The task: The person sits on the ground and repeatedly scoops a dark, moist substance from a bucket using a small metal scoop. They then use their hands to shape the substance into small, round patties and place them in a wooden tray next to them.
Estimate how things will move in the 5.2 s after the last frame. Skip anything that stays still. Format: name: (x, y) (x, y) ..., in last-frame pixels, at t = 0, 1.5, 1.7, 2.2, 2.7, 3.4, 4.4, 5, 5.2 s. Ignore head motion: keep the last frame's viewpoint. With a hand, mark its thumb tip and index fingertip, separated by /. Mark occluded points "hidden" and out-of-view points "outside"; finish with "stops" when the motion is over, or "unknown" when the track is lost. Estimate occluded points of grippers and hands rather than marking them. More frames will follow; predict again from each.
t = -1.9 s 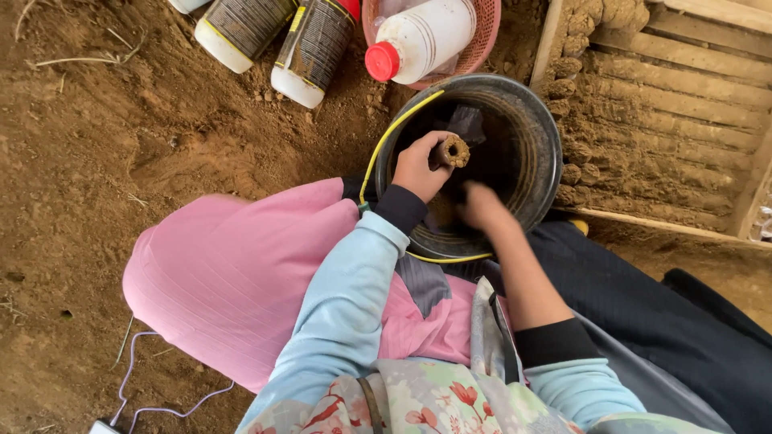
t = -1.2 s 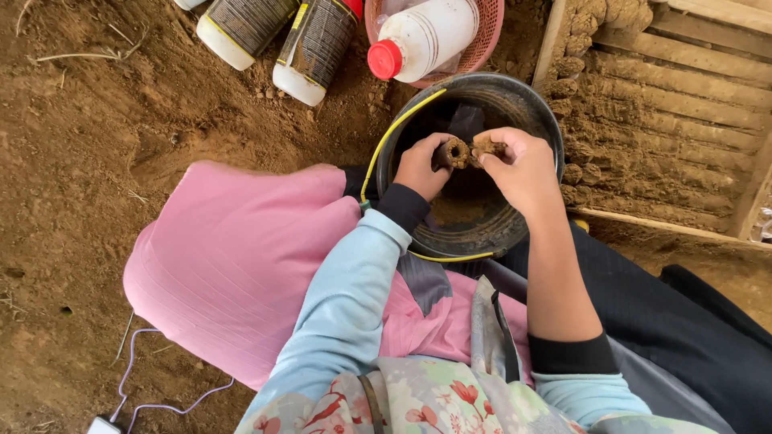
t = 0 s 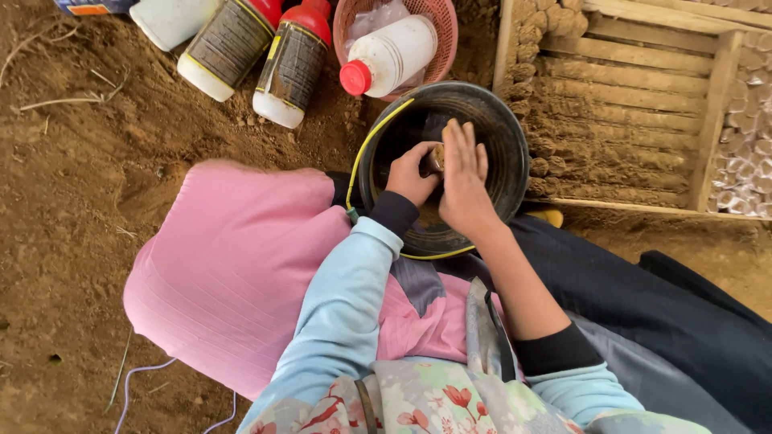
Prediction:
small soil-filled plastic seedling bag: (438, 158) (617, 240) (652, 206) (620, 177) (577, 210) (568, 220) (619, 200) stops
left hand: (439, 174)/(440, 147) (442, 219)/(443, 219) (473, 264)/(444, 276) (529, 287)/(534, 277) (527, 277)/(531, 270) (526, 267)/(545, 264) (543, 320)/(525, 315) (521, 316)/(513, 306) (474, 261)/(470, 263)
right hand: (459, 185)/(447, 126) (616, 236)/(583, 194) (648, 206)/(621, 170) (604, 195)/(598, 173) (549, 235)/(547, 212) (558, 236)/(544, 211) (445, 200)/(433, 182) (456, 202)/(456, 190) (448, 205)/(447, 204)

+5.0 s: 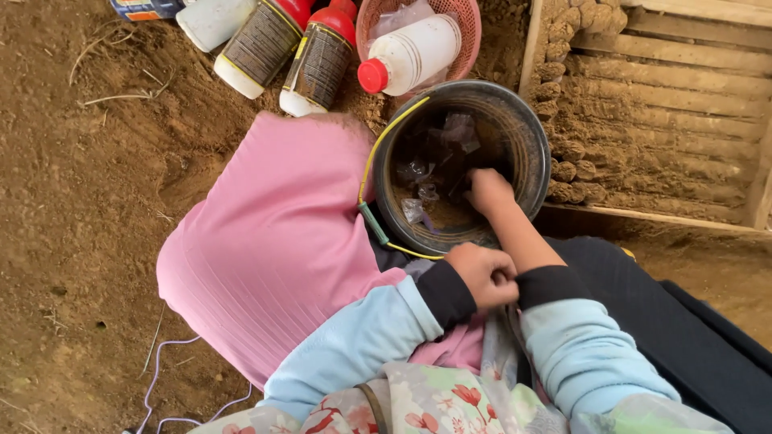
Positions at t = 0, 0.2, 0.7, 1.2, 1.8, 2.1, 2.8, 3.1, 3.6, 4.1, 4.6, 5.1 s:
small empty clear plastic bag: (454, 197) (451, 199) (470, 168) (470, 164) (460, 148) (451, 141) (432, 125) stops
left hand: (511, 290)/(506, 282) (474, 242)/(472, 245) (449, 176)/(440, 155) (458, 170)/(442, 149) (431, 144)/(419, 122) (420, 143)/(423, 117) (443, 171)/(449, 159) (445, 184)/(449, 165) (423, 160)/(430, 162) (426, 177)/(436, 176) (437, 177)/(445, 167) (439, 172)/(447, 162)
right hand: (471, 194)/(472, 182) (466, 197)/(467, 197) (477, 183)/(469, 178) (491, 174)/(480, 163) (463, 155)/(467, 141) (454, 181)/(462, 180) (449, 192)/(450, 190) (456, 179)/(460, 181) (443, 223)/(448, 216) (474, 155)/(485, 136) (440, 219)/(442, 204) (473, 179)/(467, 162)

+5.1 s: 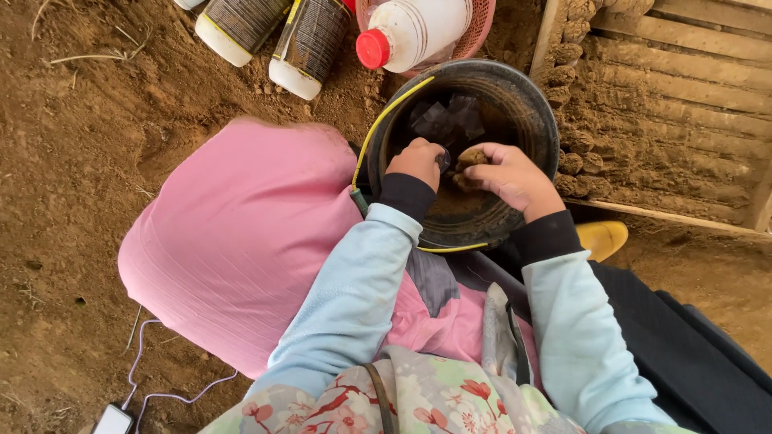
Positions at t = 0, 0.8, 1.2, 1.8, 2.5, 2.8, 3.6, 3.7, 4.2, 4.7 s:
small soil-filled plastic seedling bag: (443, 160) (448, 158) (461, 155) (460, 156) (454, 153) (455, 152) (460, 151) (469, 150) stops
left hand: (432, 164)/(441, 154) (450, 166)/(453, 146) (458, 159)/(465, 139) (454, 159)/(469, 145) (452, 156)/(460, 137) (453, 154)/(460, 134) (461, 159)/(471, 140) (454, 159)/(468, 140) (476, 174)/(481, 129) (484, 170)/(473, 138)
right hand: (468, 175)/(462, 156) (459, 169)/(457, 147) (507, 138)/(500, 127) (436, 185)/(447, 186) (473, 157)/(472, 134) (475, 159)/(471, 136) (472, 150)/(469, 125) (480, 148)/(477, 119) (495, 152)/(497, 109) (446, 201)/(453, 185)

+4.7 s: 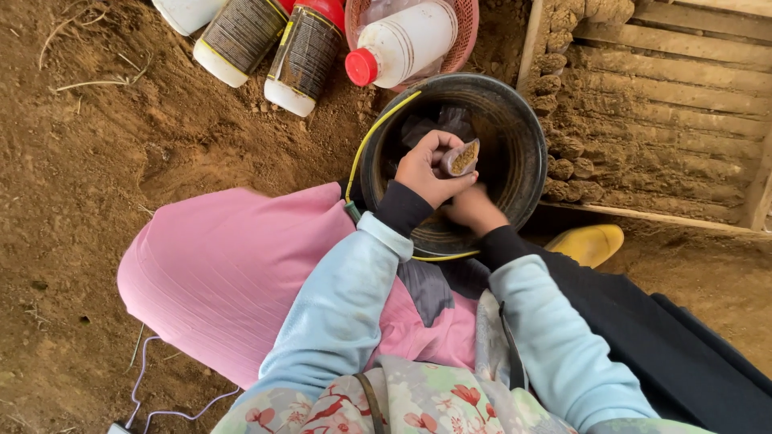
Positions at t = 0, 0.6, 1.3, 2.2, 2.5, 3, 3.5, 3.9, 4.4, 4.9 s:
left hand: (475, 176)/(463, 146) (471, 173)/(467, 148) (464, 181)/(462, 155) (463, 177)/(461, 144) (464, 173)/(461, 139) (464, 169)/(458, 139) (468, 167)/(458, 141) (460, 171)/(455, 140) stops
right hand: (442, 209)/(449, 193) (449, 194)/(441, 176) (483, 167)/(473, 141) (499, 164)/(470, 159) (500, 153)/(472, 138) (409, 211)/(419, 207) (456, 172)/(450, 163) (480, 156)/(473, 134) (466, 164)/(448, 141) (478, 180)/(453, 162)

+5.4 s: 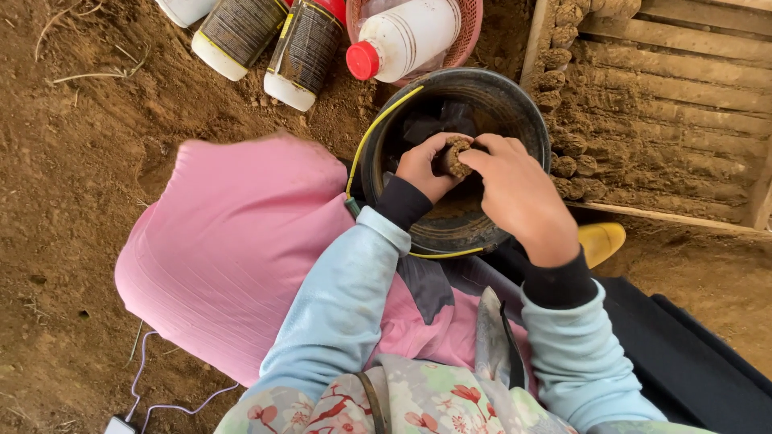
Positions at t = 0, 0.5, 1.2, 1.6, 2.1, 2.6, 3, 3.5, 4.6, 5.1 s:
left hand: (469, 167)/(468, 133) (458, 167)/(461, 122) (454, 166)/(462, 128) (457, 166)/(461, 131) (460, 166)/(457, 129) (461, 168)/(461, 125) (464, 165)/(462, 121) (461, 173)/(461, 118) (455, 167)/(454, 120) (452, 166)/(452, 123)
right hand: (492, 180)/(461, 160) (465, 195)/(464, 189) (468, 166)/(468, 145) (480, 159)/(473, 139) (472, 162)/(459, 129) (494, 180)/(459, 157) (484, 183)/(457, 157) (498, 180)/(459, 162) (473, 167)/(468, 152) (464, 155)/(457, 133)

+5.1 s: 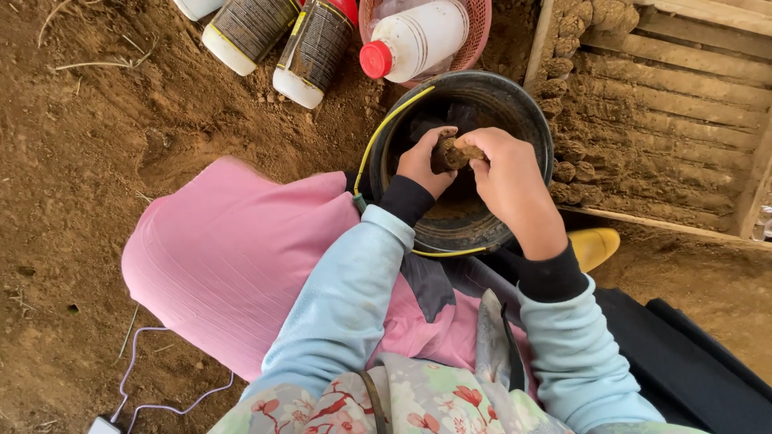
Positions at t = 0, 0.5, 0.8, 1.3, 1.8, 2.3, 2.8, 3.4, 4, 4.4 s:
small soil-filled plastic seedling bag: (449, 153) (442, 150) (438, 153) (441, 154) (438, 159) (456, 181) (570, 157) (566, 189) (542, 201) (547, 197)
left hand: (454, 169)/(455, 126) (453, 168)/(446, 126) (452, 167)/(442, 123) (452, 169)/(445, 120) (458, 175)/(444, 122) (467, 199)/(470, 137) (461, 202)/(466, 151) (458, 188)/(468, 162) stops
right hand: (470, 157)/(463, 136) (484, 198)/(450, 124) (460, 197)/(439, 134) (471, 188)/(444, 129) (476, 190)/(439, 136) (477, 206)/(462, 175) (583, 164)/(574, 151) (576, 203)/(570, 186) (555, 206)/(539, 190) (565, 203)/(545, 186)

